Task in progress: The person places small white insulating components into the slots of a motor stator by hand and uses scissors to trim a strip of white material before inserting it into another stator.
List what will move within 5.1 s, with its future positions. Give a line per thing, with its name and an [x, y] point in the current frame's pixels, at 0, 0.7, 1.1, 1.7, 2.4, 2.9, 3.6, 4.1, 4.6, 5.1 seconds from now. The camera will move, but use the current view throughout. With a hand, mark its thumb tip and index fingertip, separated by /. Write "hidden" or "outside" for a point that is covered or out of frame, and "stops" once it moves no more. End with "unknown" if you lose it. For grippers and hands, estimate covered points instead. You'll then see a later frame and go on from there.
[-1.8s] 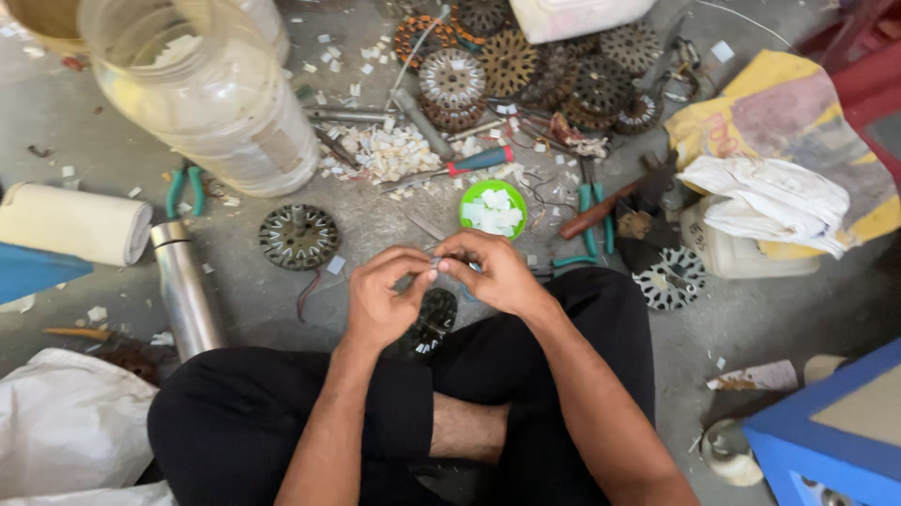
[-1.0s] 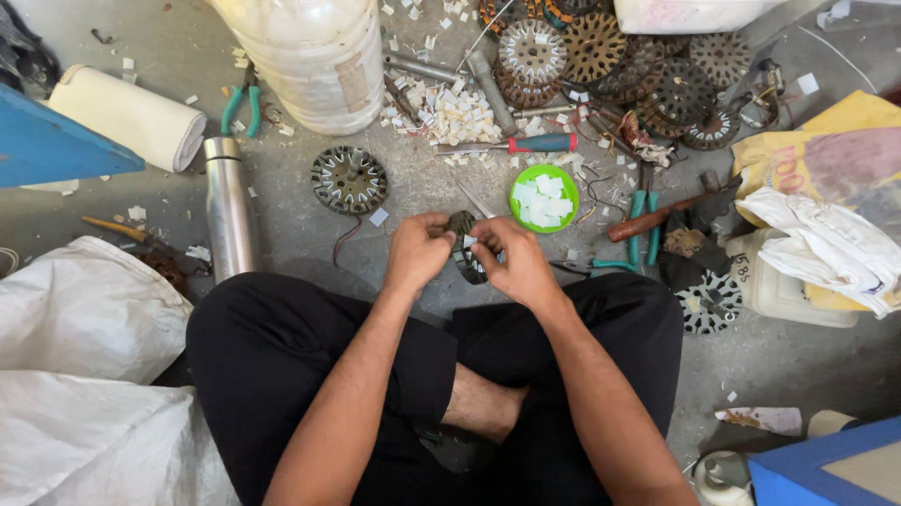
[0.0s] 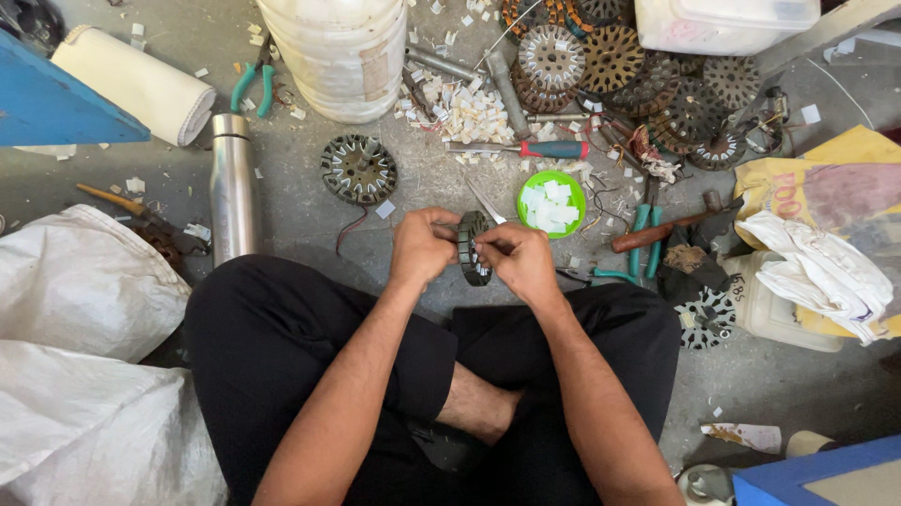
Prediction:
dark motor stator with shaft: [474, 247] [476, 249] [475, 247] [458, 249] [427, 268] stops
blue-handled scissors: [496, 218] [496, 218] [496, 218] [496, 218] [496, 218] [496, 218] [505, 234] [480, 308] stops
small white insulation piece: [476, 246] [479, 248] [489, 239] [491, 234] [493, 227] [507, 233] [461, 202] [433, 214] stops
left hand: [456, 249]/[460, 220] [458, 249]/[459, 221] [469, 245]/[467, 217] [465, 231]/[466, 199] [489, 226]/[496, 218] [505, 231]/[503, 229] [464, 211]/[464, 187] [432, 218]/[429, 198] stops
right hand: [479, 247]/[478, 240] [481, 249]/[480, 242] [492, 243]/[490, 236] [505, 226]/[505, 223] [495, 242]/[492, 234] [508, 236]/[523, 236] [507, 263]/[522, 246] [489, 381]/[470, 353] [484, 374]/[471, 354] [482, 376]/[473, 356]

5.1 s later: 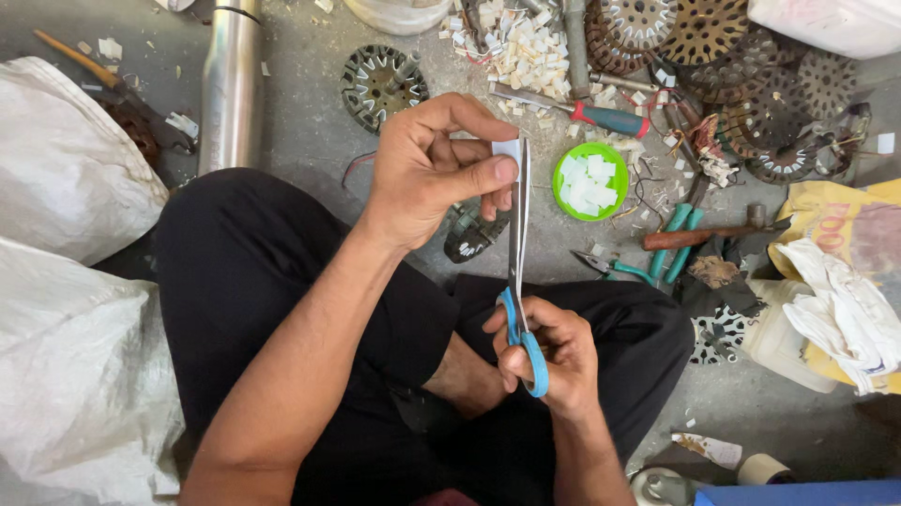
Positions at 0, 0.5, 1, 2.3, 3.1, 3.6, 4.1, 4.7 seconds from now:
blue-handled scissors: [517, 274] [519, 276] [520, 280] [517, 280] [520, 278] [549, 256] [525, 191] [537, 194]
small white insulation piece: [505, 157] [503, 161] [502, 162] [487, 162] [484, 160] [485, 167] [532, 190] [524, 218]
left hand: [507, 165]/[507, 142] [501, 164]/[501, 142] [498, 166]/[503, 140] [486, 163]/[489, 139] [486, 161]/[494, 137] [487, 172]/[488, 147] [531, 186]/[537, 175] [529, 222]/[540, 187]
right hand: [509, 355]/[493, 326] [515, 358]/[499, 333] [511, 359]/[501, 334] [512, 356]/[507, 331] [515, 352]/[511, 332] [543, 323]/[517, 295] [509, 232]/[523, 217] [531, 223]/[534, 220]

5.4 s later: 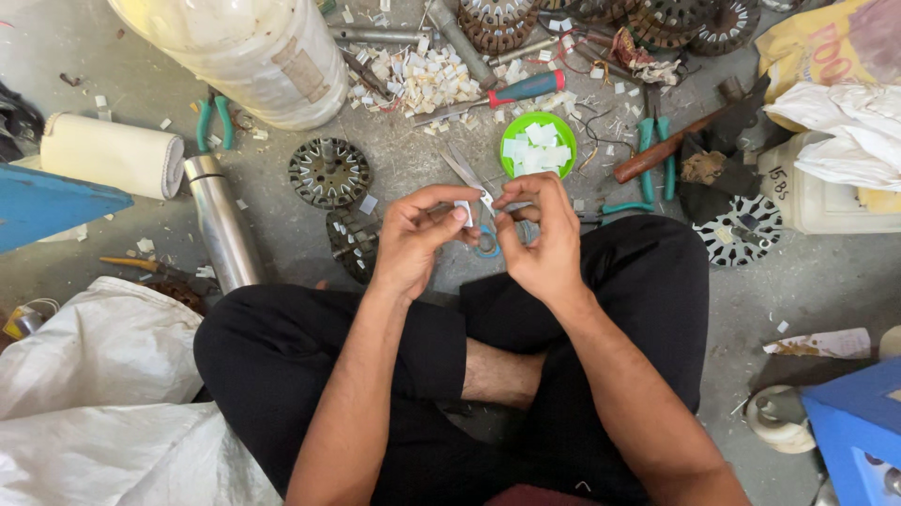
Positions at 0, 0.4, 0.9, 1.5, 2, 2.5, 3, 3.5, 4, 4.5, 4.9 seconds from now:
dark motor stator with shaft: [352, 246] [352, 246] [352, 246] [352, 246] [352, 246] [352, 246] [381, 259] [413, 273] [449, 238] [458, 225] [457, 227]
small white insulation piece: [463, 214] [481, 208] [492, 213] [486, 210] [494, 214] [494, 235] [501, 208] [492, 216] [465, 223] [449, 227] [445, 218]
left hand: [466, 212]/[474, 196] [475, 212]/[470, 197] [484, 219]/[484, 208] [471, 213]/[480, 208] [484, 213]/[482, 205] [485, 234]/[480, 234] [417, 218]/[403, 170] [422, 233]/[424, 199] [443, 222]/[427, 211] [441, 185]/[428, 202] [439, 189]/[428, 203]
right hand: [499, 215]/[506, 193] [491, 215]/[496, 202] [499, 213]/[504, 210] [498, 218]/[507, 208] [504, 220]/[504, 212] [498, 233]/[501, 231] [508, 219]/[508, 199] [498, 225]/[498, 207] [472, 232]/[470, 213] [458, 228]/[452, 217] [453, 230]/[447, 211]

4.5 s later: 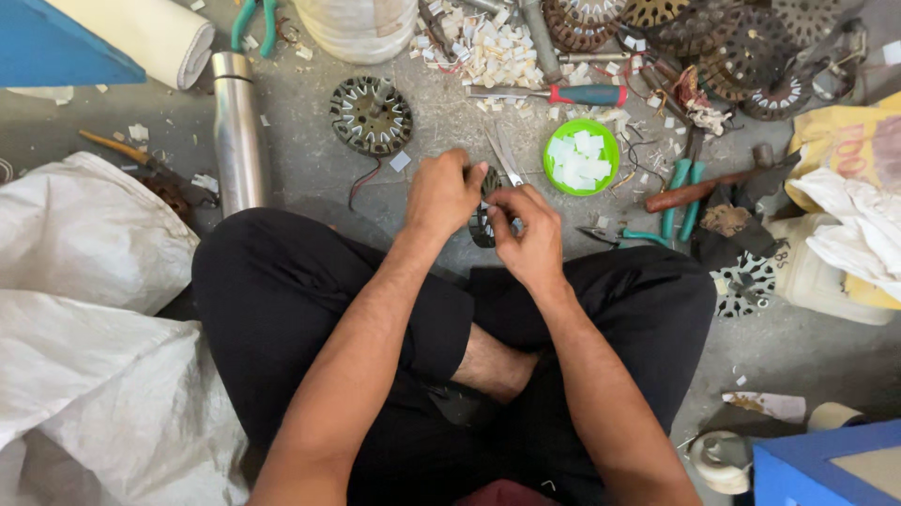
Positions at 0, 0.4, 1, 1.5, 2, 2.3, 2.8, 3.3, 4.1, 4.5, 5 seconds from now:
small white insulation piece: [400, 162] [400, 162] [400, 162] [400, 162] [417, 157] [427, 153] [515, 192] [508, 200] [506, 196] [483, 187] [474, 206]
left hand: [487, 163]/[466, 177] [481, 167]/[464, 178] [454, 197]/[463, 169] [403, 171]/[390, 160] [401, 165]/[392, 161] [425, 159]/[418, 147] [508, 192]/[507, 184] [500, 204]/[500, 196] [504, 203]/[504, 193] [473, 174]/[459, 178] [470, 193]/[452, 191]
right hand: [494, 210]/[493, 198] [486, 210]/[487, 190] [488, 200]/[487, 193] [521, 193]/[524, 181] [514, 193]/[523, 179] [520, 183]/[525, 171] [526, 195]/[529, 186] [515, 205]/[518, 203] [509, 202]/[511, 186] [488, 195]/[494, 178] [483, 200]/[484, 192]

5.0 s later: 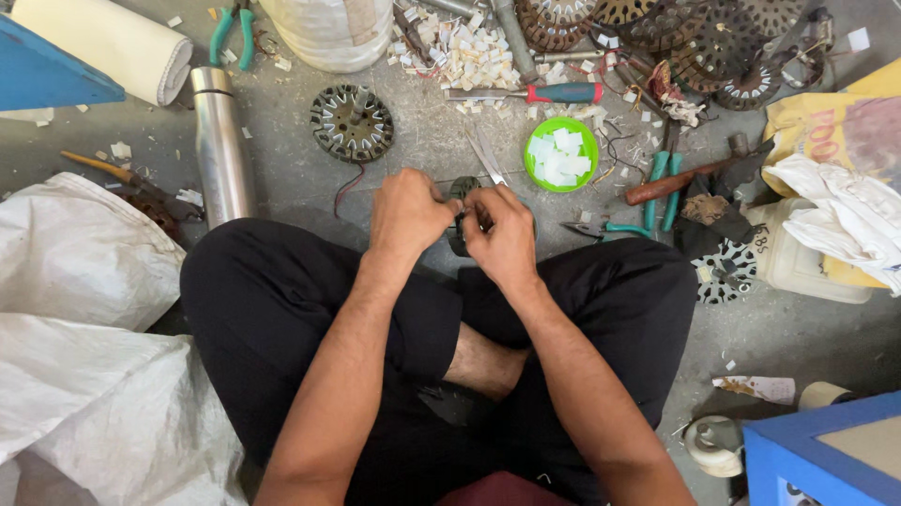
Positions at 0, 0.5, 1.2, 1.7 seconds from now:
dark motor stator with shaft: [465, 215] [465, 216] [469, 218] [503, 221]
small white insulation piece: [460, 215] [465, 216] [466, 218] [511, 221]
left hand: [456, 203]/[438, 201] [456, 206]/[439, 204] [461, 213]/[447, 215] [494, 231]/[491, 210]
right hand: [469, 209]/[470, 202] [470, 211]/[470, 208] [477, 216]/[476, 213] [519, 224]/[519, 216]

